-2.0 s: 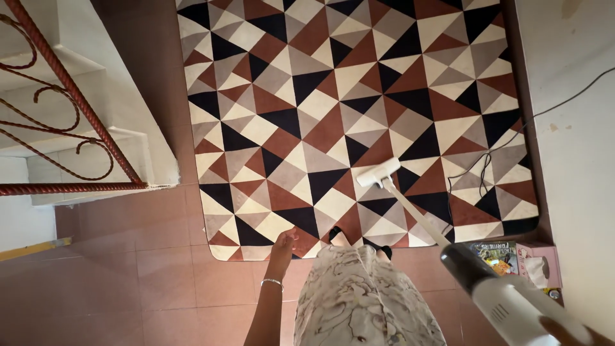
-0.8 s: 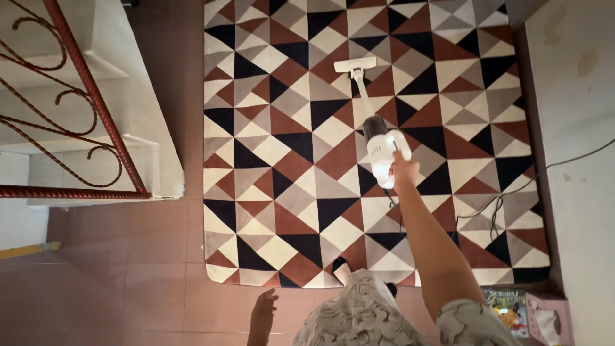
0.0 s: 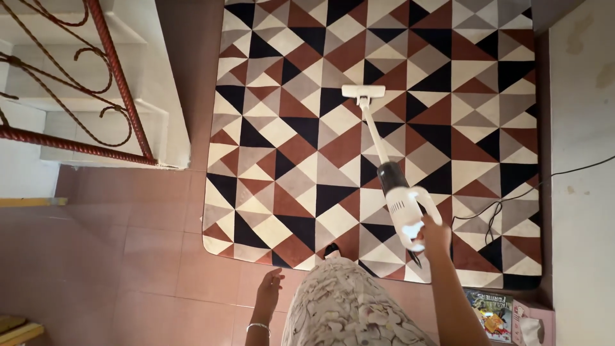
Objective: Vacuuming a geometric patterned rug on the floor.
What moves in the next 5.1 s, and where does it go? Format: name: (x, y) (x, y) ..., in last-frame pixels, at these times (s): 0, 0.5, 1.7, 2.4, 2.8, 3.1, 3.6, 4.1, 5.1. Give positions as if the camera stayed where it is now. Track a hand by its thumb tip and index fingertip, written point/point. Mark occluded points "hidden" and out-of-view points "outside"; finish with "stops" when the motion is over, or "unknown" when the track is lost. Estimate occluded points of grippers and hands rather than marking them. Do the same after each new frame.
white corded stick vacuum cleaner: (392, 179) (410, 233) hidden (342, 102) (344, 131) (355, 171) (368, 229) (371, 258) (410, 295)
left hand: (278, 275)/(281, 268) (281, 288)/(284, 282) (257, 281)/(262, 275) (244, 296)/(247, 291) (240, 292)/(245, 286) (242, 279)/(246, 272) (242, 283)/(247, 277) (243, 294)/(248, 287) (244, 306)/(249, 297)
right hand: (423, 217)/(421, 223) (456, 292)/(454, 294) unknown

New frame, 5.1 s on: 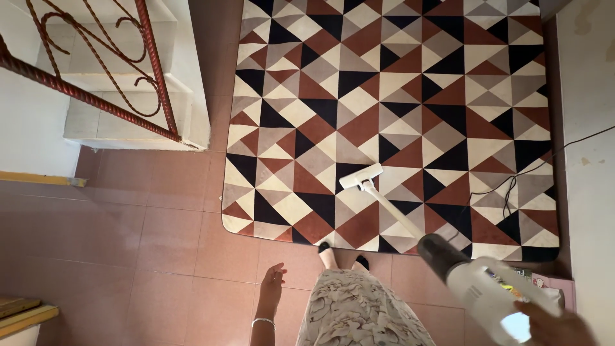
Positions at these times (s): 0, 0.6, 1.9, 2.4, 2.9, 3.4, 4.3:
white corded stick vacuum cleaner: (443, 257) (394, 96) (361, 152) (373, 209) (380, 234) (388, 251) (344, 107)
left hand: (280, 270)/(283, 264) (255, 260)/(258, 255) (245, 252)/(248, 247) (252, 254)/(257, 249) (251, 260)/(256, 254) (251, 262)/(255, 256) (209, 248)/(214, 243)
right hand: (540, 308)/(544, 311) (434, 131)/(440, 134) (385, 187)/(383, 196) (402, 256)/(400, 263) (417, 288)/(417, 296) (431, 305)/(433, 316) (381, 149)/(382, 145)

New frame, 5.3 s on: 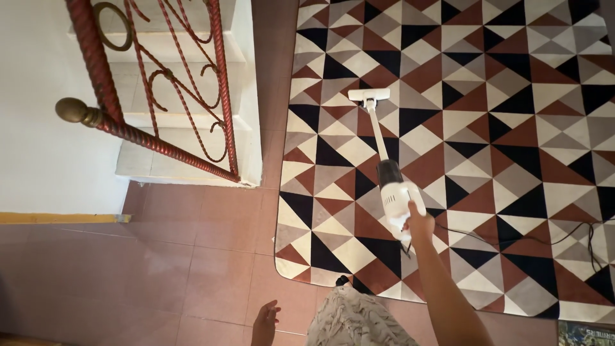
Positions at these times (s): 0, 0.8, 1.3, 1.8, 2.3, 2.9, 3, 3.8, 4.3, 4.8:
white corded stick vacuum cleaner: (389, 175) (404, 244) (425, 291) (449, 295) (395, 169) (361, 147) (360, 152) (385, 255) (392, 236) (371, 161)
left hand: (274, 306)/(277, 299) (285, 306)/(288, 300) (288, 304)/(291, 297) (287, 308)/(291, 301) (277, 318)/(280, 311) (268, 330)/(268, 322) (270, 328)/(271, 321) (281, 322)/(284, 313) (280, 327)/(283, 319) (266, 328)/(267, 320)
right hand: (409, 201)/(406, 213) (433, 286)/(432, 303) outside outside (430, 202)/(431, 209) (371, 158)/(370, 174) (372, 168)/(370, 184) (416, 293)/(417, 310) (427, 273)/(428, 294) (391, 171)/(389, 183)

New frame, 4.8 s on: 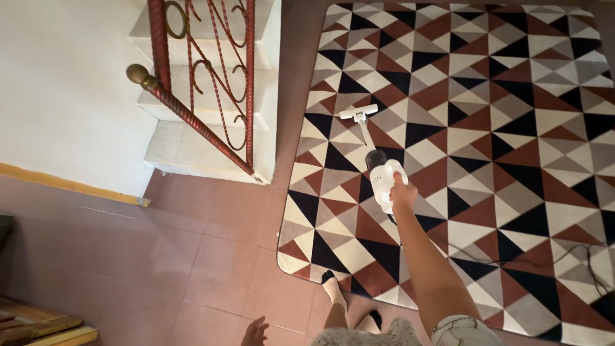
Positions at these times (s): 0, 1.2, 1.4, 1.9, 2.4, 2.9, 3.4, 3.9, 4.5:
white corded stick vacuum cleaner: (377, 162) (385, 219) (388, 234) (397, 264) (416, 277) (373, 163) (345, 126) (338, 159) (353, 200)
left hand: (264, 319)/(265, 312) (278, 304)/(282, 298) (279, 303)/(282, 297) (280, 305)/(284, 299) (278, 303)/(282, 298) (265, 300)/(269, 294) (257, 312)/(259, 306) (265, 303)/(267, 297) (268, 303)/(272, 297)
right hand: (395, 173)/(393, 184) (413, 242)/(411, 258) (422, 261)/(420, 279) (439, 298)/(444, 321) (478, 316)/(484, 330) (412, 181)/(415, 200) (357, 132)/(354, 144) (354, 171)/(350, 183) (382, 213)/(383, 228)

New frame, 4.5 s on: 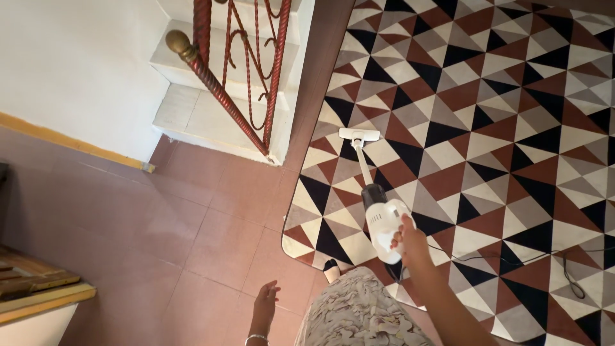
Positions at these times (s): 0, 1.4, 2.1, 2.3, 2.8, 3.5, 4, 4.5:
white corded stick vacuum cleaner: (375, 198) (369, 171) (340, 175) (343, 199) (351, 243) (409, 263) (425, 281) (372, 255)
left hand: (273, 288)/(276, 282) (269, 286)/(273, 281) (264, 289)/(267, 284) (270, 286)/(273, 281) (283, 293)/(285, 287) (290, 299)/(293, 292) (289, 320)/(292, 313) (282, 328)/(285, 321)
right hand: (404, 215)/(402, 231) (408, 191)/(408, 206) (356, 193)/(355, 208) (362, 221)/(364, 237) (378, 266)/(381, 284) (462, 283)/(470, 303) (486, 314)/(494, 327) (419, 279)/(421, 286)

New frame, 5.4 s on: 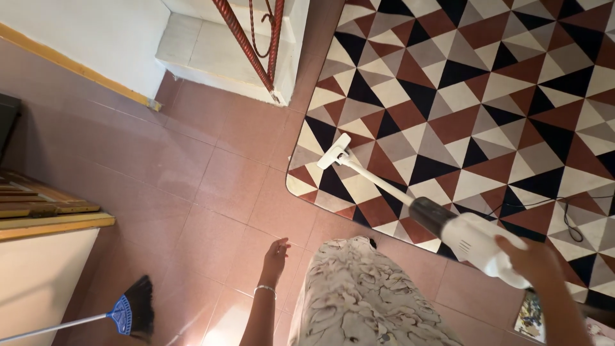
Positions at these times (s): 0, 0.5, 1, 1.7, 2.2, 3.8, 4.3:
white corded stick vacuum cleaner: (431, 216) (441, 225) (453, 235) (381, 223) (414, 239) (508, 246) (426, 202)
left hand: (284, 245)/(287, 239) (288, 246)/(291, 240) (290, 245)/(293, 239) (279, 257)/(281, 251) (302, 263)/(304, 257) (321, 263)/(323, 257) (315, 250)/(318, 245)

